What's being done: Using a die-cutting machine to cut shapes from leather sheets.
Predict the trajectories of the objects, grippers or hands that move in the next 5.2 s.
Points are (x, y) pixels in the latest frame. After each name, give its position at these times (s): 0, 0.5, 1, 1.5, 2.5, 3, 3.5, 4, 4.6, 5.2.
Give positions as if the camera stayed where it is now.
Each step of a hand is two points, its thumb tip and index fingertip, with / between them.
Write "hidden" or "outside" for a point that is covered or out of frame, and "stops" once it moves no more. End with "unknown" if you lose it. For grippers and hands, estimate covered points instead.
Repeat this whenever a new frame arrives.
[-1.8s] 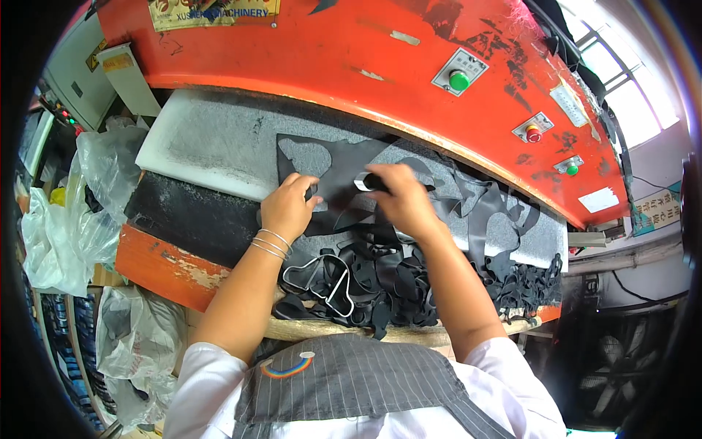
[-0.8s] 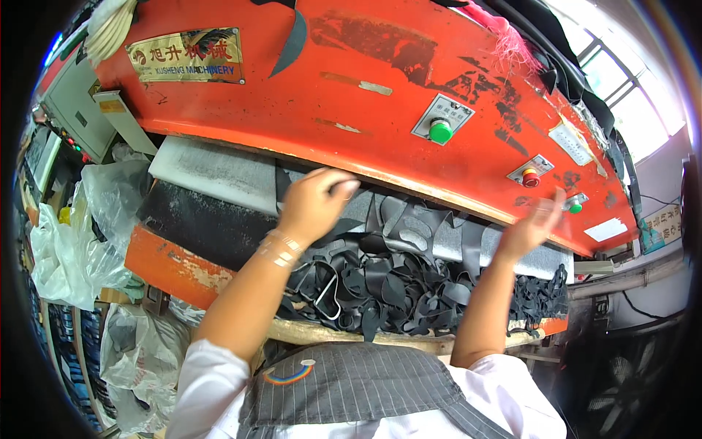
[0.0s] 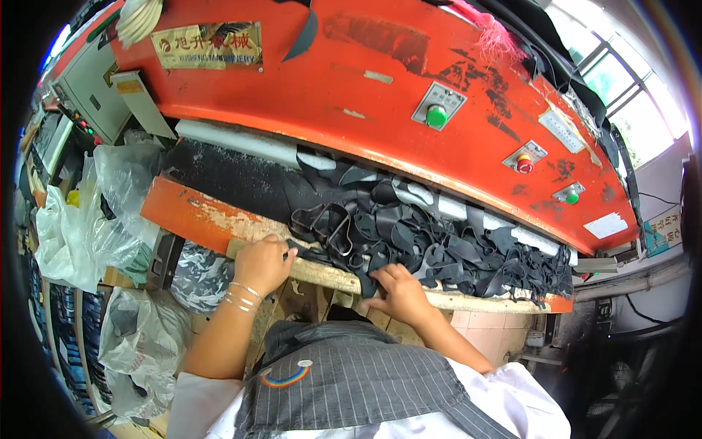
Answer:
small curved metal cutting die: hidden (343, 139) (336, 142) (363, 141) (349, 152) (349, 152) (349, 152) (349, 152) (406, 182) (353, 142)
black leather sheet with cut-out holes: (356, 178) (356, 178) (372, 137) (361, 154) (383, 172) (383, 172) (383, 172) (383, 172) (390, 159) (408, 147)
left hand: (294, 253)/(282, 258) (301, 214)/(290, 220) (321, 152)/(319, 151) (320, 160)/(317, 157) (339, 123)/(333, 120) (441, 137)/(427, 140) (291, 253)/(282, 258) (322, 170)/(315, 168) (327, 164)/(319, 164) (338, 152)/(335, 144)
right hand: (366, 305)/(374, 274) (373, 263)/(378, 248) (345, 150)/(339, 134) (364, 148)/(362, 130) (478, 124)/(491, 114) (569, 180)/(572, 184) (374, 301)/(376, 277) (371, 174)/(377, 151) (401, 186)/(409, 168) (360, 152)/(357, 132)

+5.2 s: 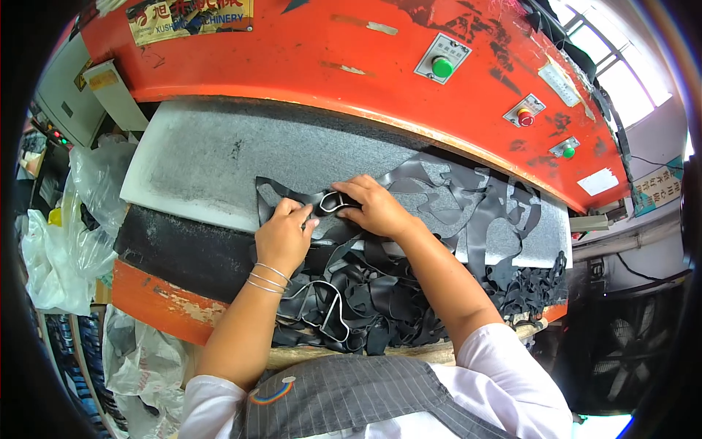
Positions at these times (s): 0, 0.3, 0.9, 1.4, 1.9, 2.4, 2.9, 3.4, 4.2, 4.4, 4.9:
small curved metal cutting die: (335, 202) (335, 197) (341, 228) (341, 228) (341, 228) (329, 197) (383, 286) (410, 334) (516, 221) (501, 223) (500, 233)
black leather sheet with cut-out holes: (406, 198) (409, 201) (418, 306) (418, 306) (418, 306) (442, 204) (435, 181) (475, 198) (466, 186) (449, 203) (425, 198)
sliding press table with white cutting board: (340, 241) (340, 241) (340, 241) (340, 241) (351, 240) (392, 233) stops
left hand: (316, 221)/(310, 208) (317, 213)/(309, 204) (463, 207)/(451, 199) (360, 331)/(345, 325) (290, 354)/(276, 360) (295, 188)/(287, 180) (248, 148)/(237, 148) (462, 194)/(450, 184) (482, 172)/(475, 159) (478, 194)/(478, 185) (485, 201)/(485, 192)
right hand: (344, 216)/(338, 187) (348, 213)/(344, 184) (591, 202)/(586, 202) (526, 269)/(526, 256) (382, 374)/(378, 360) (328, 211)/(340, 172) (375, 300)/(382, 274) (410, 344)/(406, 321) (503, 231)/(510, 213) (487, 240)/(497, 218) (487, 249)/(497, 234)

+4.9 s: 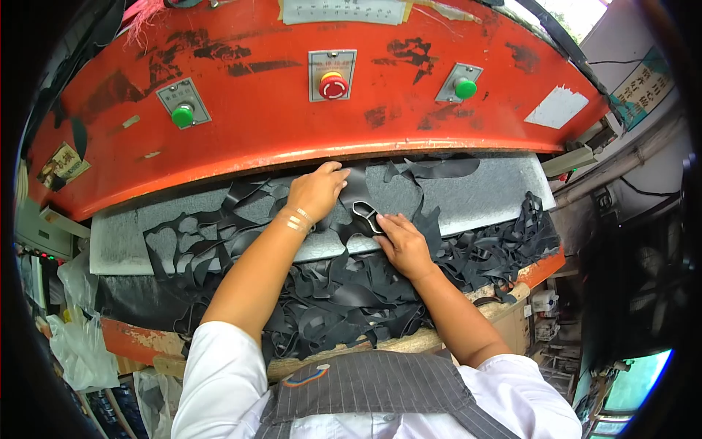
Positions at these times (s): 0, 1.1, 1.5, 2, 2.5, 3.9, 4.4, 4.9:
small curved metal cutting die: (367, 217) (377, 238) (377, 238) (384, 202) (359, 191) hidden hidden (358, 185)
black leather sheet with cut-out holes: (280, 209) (279, 229) (279, 229) (308, 193) (301, 197) (283, 218) stops
sliding press table with white cutting board: (329, 252) (330, 246) (334, 242) (335, 243) (335, 243) (335, 243) (335, 241) (340, 234)
left hand: (344, 185)/(345, 173) (340, 373)/(332, 367) (335, 367)/(326, 364) (351, 230)/(348, 228) (355, 223)/(348, 214) (189, 238)/(184, 263) (423, 276)/(418, 267) (421, 263)/(416, 254)
right hand: (377, 239)/(379, 217) (365, 377)/(359, 359) (370, 372)/(361, 352) (381, 202)/(382, 200) (365, 210)/(371, 179) (509, 175)/(515, 179) (372, 370)/(395, 344) (418, 307)/(420, 298)

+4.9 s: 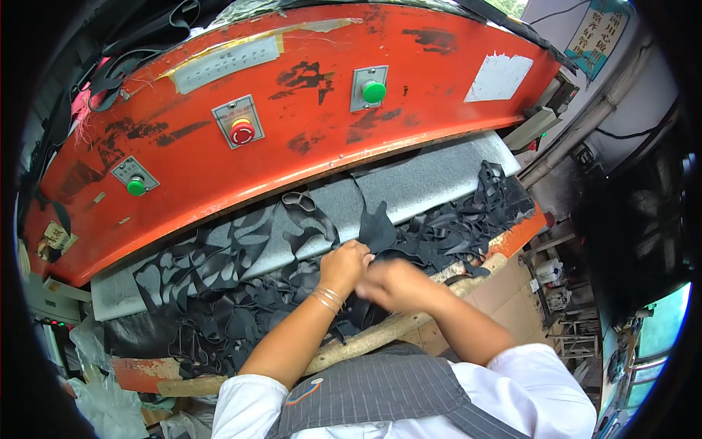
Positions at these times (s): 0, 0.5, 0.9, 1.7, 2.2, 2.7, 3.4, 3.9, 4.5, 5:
small curved metal cutting die: (298, 201) (325, 160) (364, 172) (342, 196) (342, 196) (342, 196) (342, 196) (369, 243) (370, 267) (308, 222)
black leather sheet with cut-out holes: (252, 228) (280, 207) (284, 204) (273, 243) (273, 243) (273, 243) (273, 243) (283, 208) (281, 233) (281, 233)
left hand: (370, 258)/(365, 252) (365, 246)/(360, 245) (332, 206)/(321, 206) (120, 218)/(136, 230) (147, 258)/(154, 276) (338, 369)/(329, 368) (277, 307)/(264, 296) (247, 294)/(238, 288) (378, 284)/(364, 260) (255, 304)/(265, 300)
right hand: (361, 294)/(366, 288) (316, 169)/(324, 168) (367, 186)/(364, 162) (365, 151)/(378, 126) (385, 201)/(395, 193) (396, 365)/(388, 340) (355, 253)/(352, 222) (374, 259)/(366, 241) (373, 289)/(366, 274) (316, 237)/(312, 216)

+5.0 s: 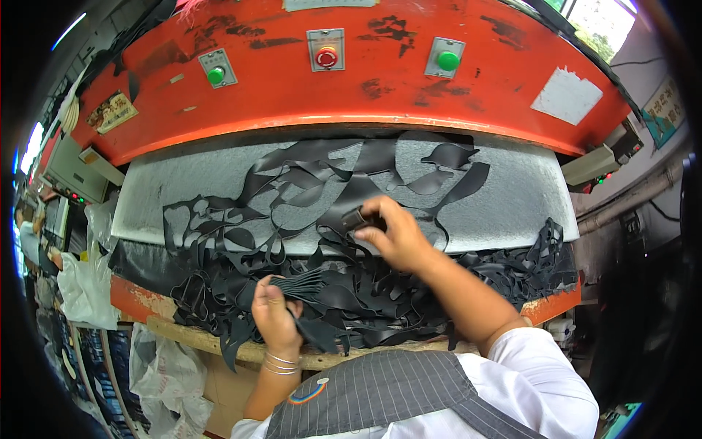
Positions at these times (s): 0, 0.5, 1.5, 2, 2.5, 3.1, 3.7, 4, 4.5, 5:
small curved metal cutting die: (356, 219) (344, 208) hidden hidden (343, 213) (360, 197) (367, 204) stops
black leather sheet with cut-out holes: (324, 192) (324, 192) (324, 192) (324, 192) (324, 192) (320, 201) (304, 233) stops
sliding press table with white cutting board: (340, 236) (340, 236) (340, 236) (345, 257) (344, 256) (344, 256) (344, 256) (344, 256) (341, 253) (335, 241)
stack of cut black leather pieces: (298, 286) (293, 339) (189, 242) hidden hidden hidden hidden (197, 248) (223, 302) (250, 344)
left hand: (270, 284)/(282, 280) (285, 302)/(293, 305) (170, 175)/(167, 195) (314, 358)/(309, 357) (323, 258)/(322, 248) (333, 237)/(326, 229) (179, 162)/(183, 173) (193, 180)/(187, 197) (307, 360)/(302, 355) (272, 308)/(271, 304)
right hand: (358, 236)/(362, 213) (358, 221)/(346, 192) (493, 149)/(543, 132) (359, 373)/(357, 353) (356, 233)/(361, 202) (366, 210)/(366, 185) (439, 146)/(458, 127) (456, 173)/(461, 170) (348, 373)/(353, 355) (371, 284)/(375, 256)

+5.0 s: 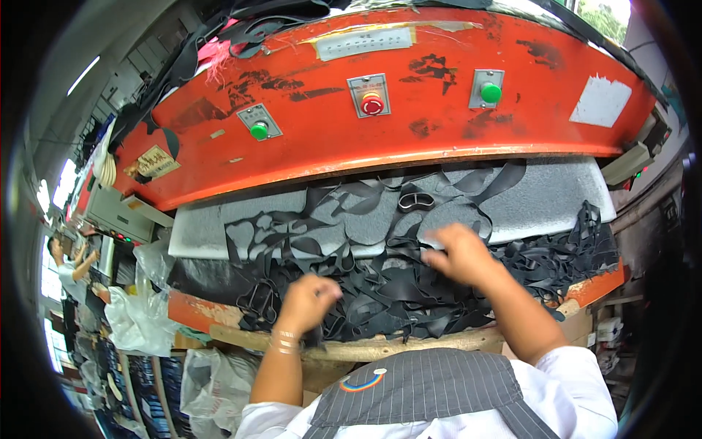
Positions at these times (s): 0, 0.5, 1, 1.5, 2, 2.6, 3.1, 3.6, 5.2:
small curved metal cutting die: (416, 201) (424, 241) (427, 257) (425, 240) (371, 296) hidden hidden (339, 319) (339, 319)
large triangular metal cutting die: (260, 304) (260, 304) (260, 304) (260, 304) hidden hidden hidden (303, 250) (318, 196)
black leather sheet with cut-out holes: (362, 209) (370, 182) (387, 191) (368, 203) (375, 208) stops
stack of cut black leather pieces: (314, 329) hidden hidden hidden hidden (308, 422) hidden hidden hidden
left hand: (336, 293)/(334, 290) (282, 244)/(273, 244) (314, 209)/(302, 208) (270, 188)/(267, 200) (299, 296)/(300, 271) (299, 413)/(308, 414) outside (250, 251)/(250, 251) (302, 205)/(298, 190)
right hand: (426, 261)/(427, 237) (433, 249)/(430, 227) (430, 266)/(431, 244) (421, 254)/(420, 229) (356, 316)/(356, 294) (371, 341)/(356, 329) (302, 341)/(283, 319) (316, 273)/(309, 243) (323, 229)/(342, 185)

